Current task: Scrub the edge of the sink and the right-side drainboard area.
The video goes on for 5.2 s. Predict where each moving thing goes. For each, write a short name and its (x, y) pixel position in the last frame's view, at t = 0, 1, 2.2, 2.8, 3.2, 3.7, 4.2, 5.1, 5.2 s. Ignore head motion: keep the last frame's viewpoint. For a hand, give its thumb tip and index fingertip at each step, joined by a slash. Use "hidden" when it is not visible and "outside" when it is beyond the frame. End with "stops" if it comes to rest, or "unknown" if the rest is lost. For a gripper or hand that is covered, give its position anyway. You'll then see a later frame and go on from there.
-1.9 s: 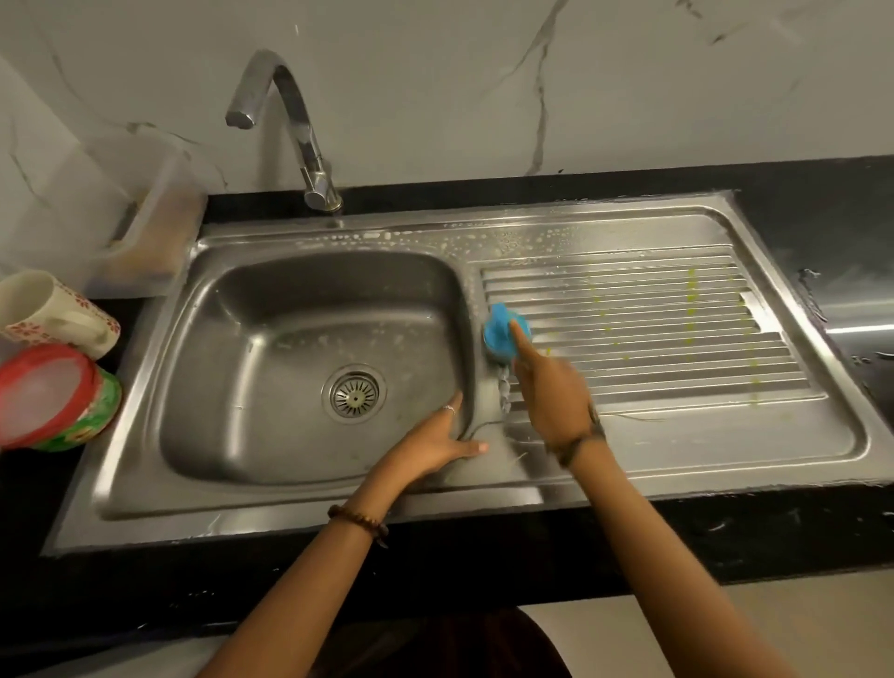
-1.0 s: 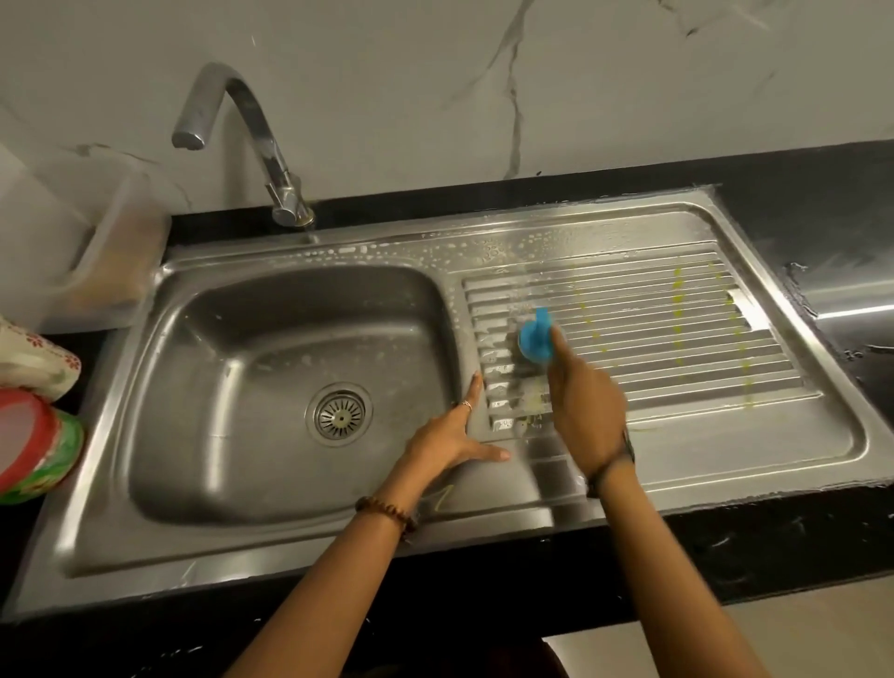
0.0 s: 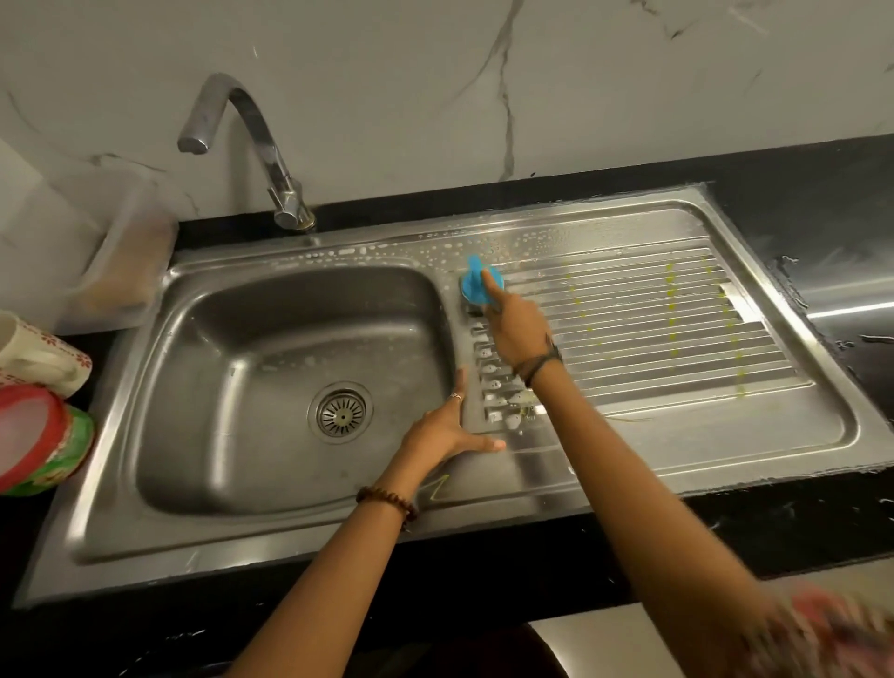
blue scrub brush with handle: (479, 284) (510, 400) (635, 293) (532, 264) (595, 229) (591, 282) (608, 315) (575, 238) (561, 263)
left hand: (512, 447)/(458, 365) (513, 449)/(453, 382) (540, 418)/(472, 346) (554, 413)/(481, 329) (562, 396)/(492, 325) (589, 401)/(517, 322) stops
right hand: (496, 307)/(485, 267) (541, 425)/(523, 382) (645, 318)/(645, 282) (548, 274)/(538, 244) (616, 229)/(609, 228) (607, 287)/(601, 252) (619, 339)/(627, 293) (581, 258)/(579, 236) (582, 273)/(580, 253)

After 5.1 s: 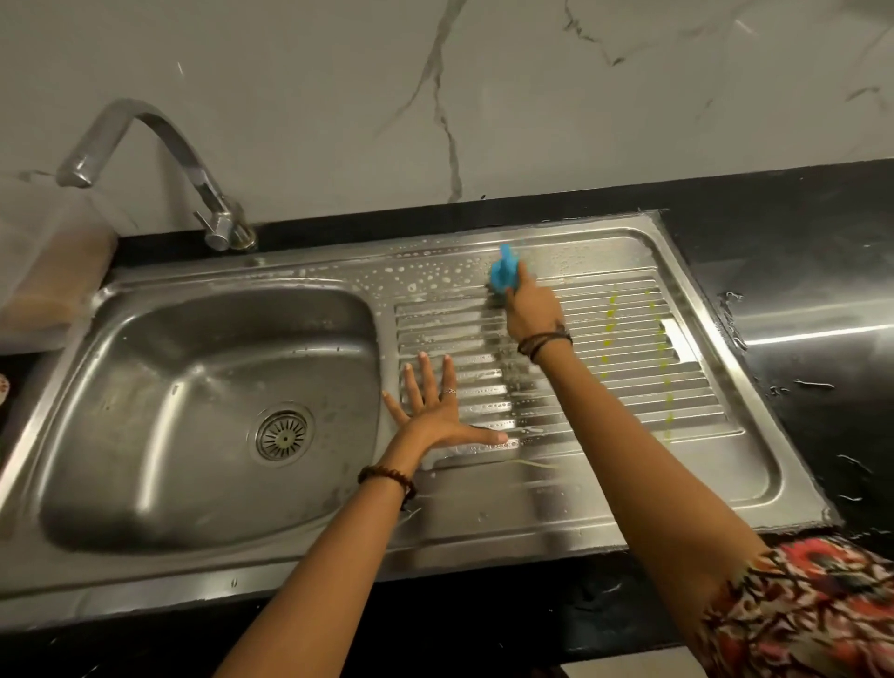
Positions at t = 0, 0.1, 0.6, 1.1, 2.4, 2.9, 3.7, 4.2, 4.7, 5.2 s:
blue scrub brush with handle: (506, 271) (491, 296) (538, 304) (539, 357) (20, 425) outside (585, 245) (648, 396) (627, 394) (623, 326)
left hand: (511, 446)/(449, 357) (510, 447)/(450, 359) (510, 446)/(450, 359) (510, 446)/(451, 360) (44, 530)/outside outside (523, 369)/(486, 318) (590, 426)/(537, 348) (591, 444)/(534, 348) (603, 435)/(542, 348)
right hand: (509, 292)/(512, 268) (511, 308)/(513, 286) (526, 325)/(535, 301) (541, 383)/(548, 351) (24, 428)/(22, 400) outside (602, 250)/(599, 227) (656, 409)/(656, 361) (640, 433)/(645, 376) (646, 369)/(646, 321)

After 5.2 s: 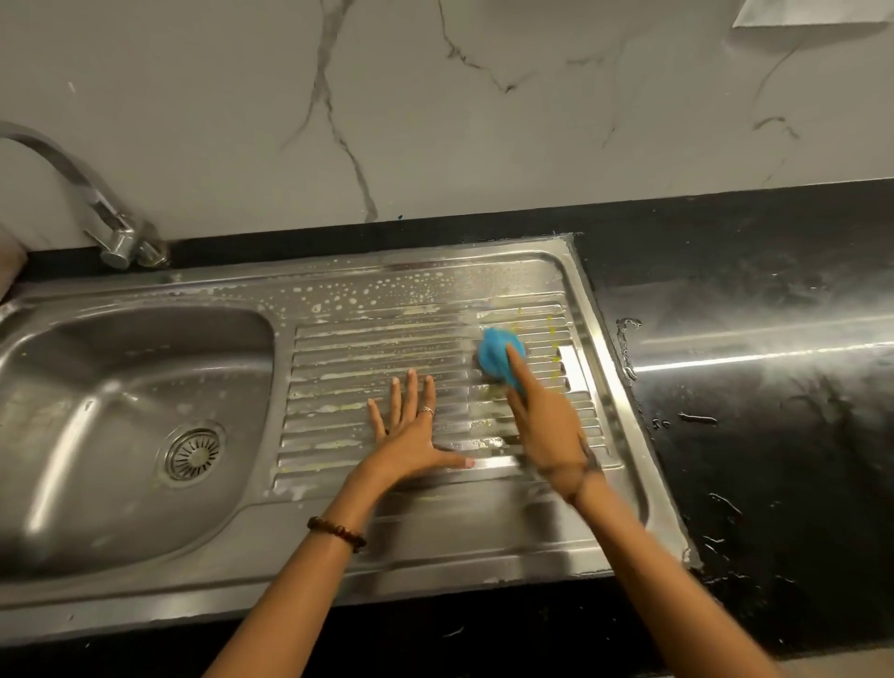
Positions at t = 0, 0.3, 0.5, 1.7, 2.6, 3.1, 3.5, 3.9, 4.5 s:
blue scrub brush with handle: (499, 355) (561, 360) (549, 282) (554, 351) (518, 413) (499, 429) (497, 347) (589, 404) (478, 298)
left hand: (480, 466)/(432, 374) (518, 473)/(473, 379) (518, 472)/(473, 378) (519, 475)/(475, 379) (482, 484)/(446, 379) (483, 484)/(447, 379) (484, 485)/(447, 379) (484, 486)/(446, 379) (476, 463)/(425, 364)
right hand: (519, 400)/(522, 350) (573, 379)/(571, 339) (563, 296)/(558, 265) (562, 383)/(570, 341) (522, 427)/(531, 376) (504, 463)/(514, 407) (503, 372)/(511, 333) (595, 437)/(607, 390) (480, 317)/(487, 287)

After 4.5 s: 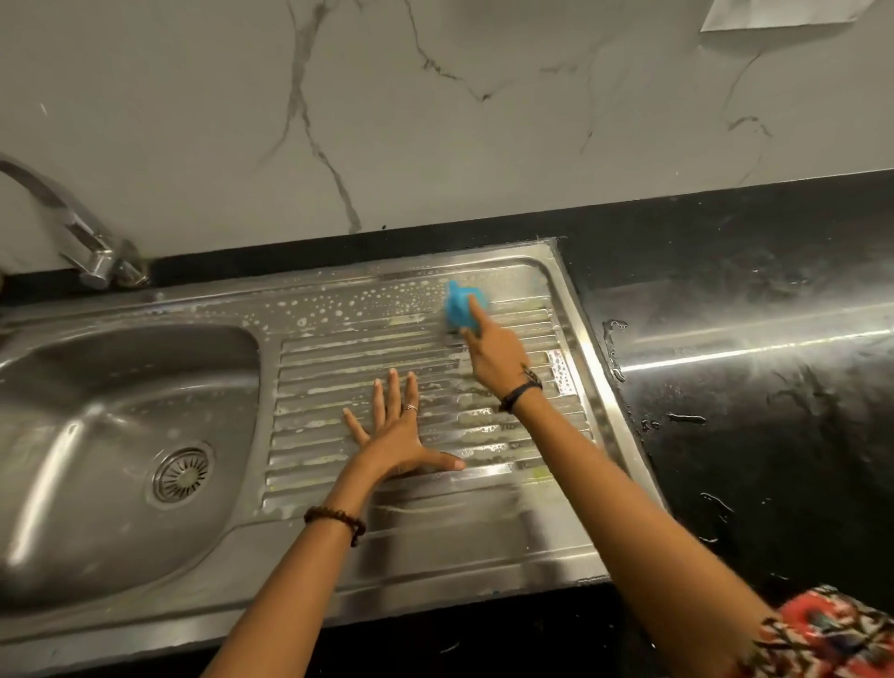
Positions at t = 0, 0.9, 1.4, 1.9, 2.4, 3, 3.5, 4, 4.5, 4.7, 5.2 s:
blue scrub brush with handle: (464, 306) (450, 364) (469, 435) (513, 468) (599, 431) (580, 371) (588, 352) (464, 575) (442, 525) (551, 512) (569, 535)
left hand: (468, 473)/(413, 374) (470, 468)/(410, 372) (474, 495)/(410, 412) (481, 530)/(412, 411) (513, 534)/(452, 414) (502, 531)/(450, 414) (499, 518)/(453, 425) (406, 601)/(366, 521) (310, 625)/(251, 546) stops
right hand: (466, 325)/(472, 294) (461, 390)/(467, 350) (474, 475)/(482, 416) (543, 504)/(555, 448) (607, 459)/(613, 414) (585, 404)/(591, 355) (599, 391)/(604, 351) (468, 616)/(479, 550) (452, 562)/(464, 509) (575, 540)/(583, 496) (589, 567)/(590, 512)

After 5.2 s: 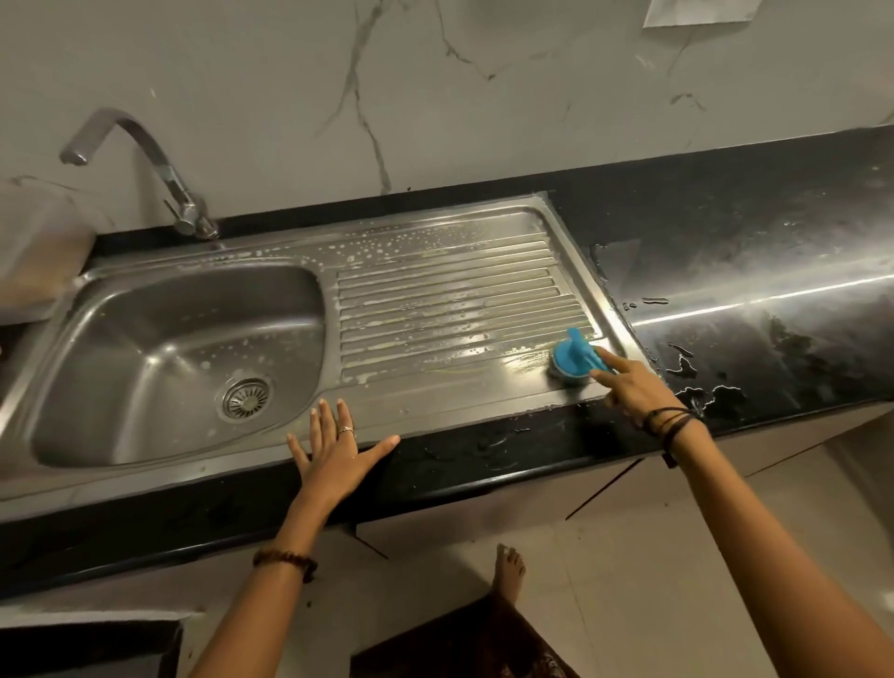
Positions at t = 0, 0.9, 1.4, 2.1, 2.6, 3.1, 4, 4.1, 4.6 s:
blue scrub brush with handle: (577, 358) (403, 365) (382, 369) (316, 369) (288, 404) (350, 396) (320, 421) (334, 419) (246, 413)
left hand: (396, 439)/(339, 396) (396, 440)/(333, 398) (405, 434)/(328, 398) (394, 437)/(291, 426) (392, 437)/(282, 441) (396, 443)/(284, 442) (354, 475)/(248, 470) (350, 476)/(248, 468) (337, 477)/(245, 468)
right hand: (592, 370)/(590, 345) (432, 363)/(415, 343) (405, 363)/(383, 350) (348, 374)/(320, 359) (319, 403)/(288, 391) (370, 392)/(338, 382) (348, 422)/(317, 400) (368, 415)/(341, 391) (265, 408)/(242, 395)

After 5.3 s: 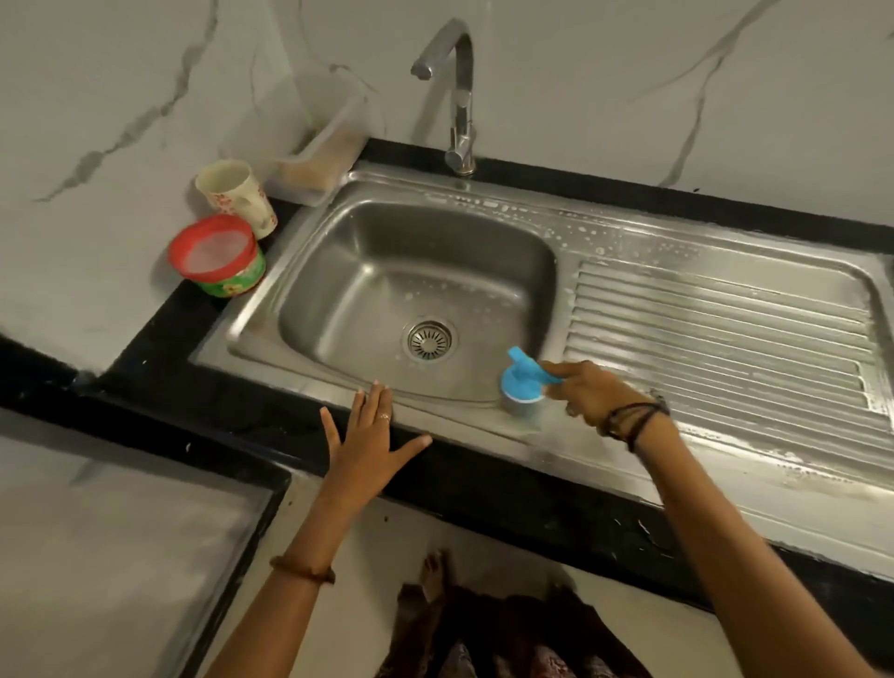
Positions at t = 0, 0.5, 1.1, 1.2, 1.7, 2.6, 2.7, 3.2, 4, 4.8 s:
blue scrub brush with handle: (525, 377) (526, 391) (579, 448) (519, 434) (501, 437) (372, 364) (431, 384) (340, 366) (262, 351) (234, 330)
left hand: (427, 430)/(382, 377) (422, 440)/(380, 377) (389, 445)/(332, 385) (386, 449)/(330, 389) (388, 456)/(333, 392) (303, 395)/(269, 341) (300, 396)/(268, 341) (265, 394)/(213, 331) (253, 398)/(187, 339) (256, 395)/(193, 332)
right hand: (538, 388)/(527, 366) (546, 404)/(539, 374) (601, 463)/(591, 424) (522, 445)/(514, 407) (517, 449)/(509, 410) (397, 381)/(393, 350) (447, 395)/(440, 365) (358, 383)/(358, 359) (261, 350)/(254, 324) (254, 350)/(263, 320)

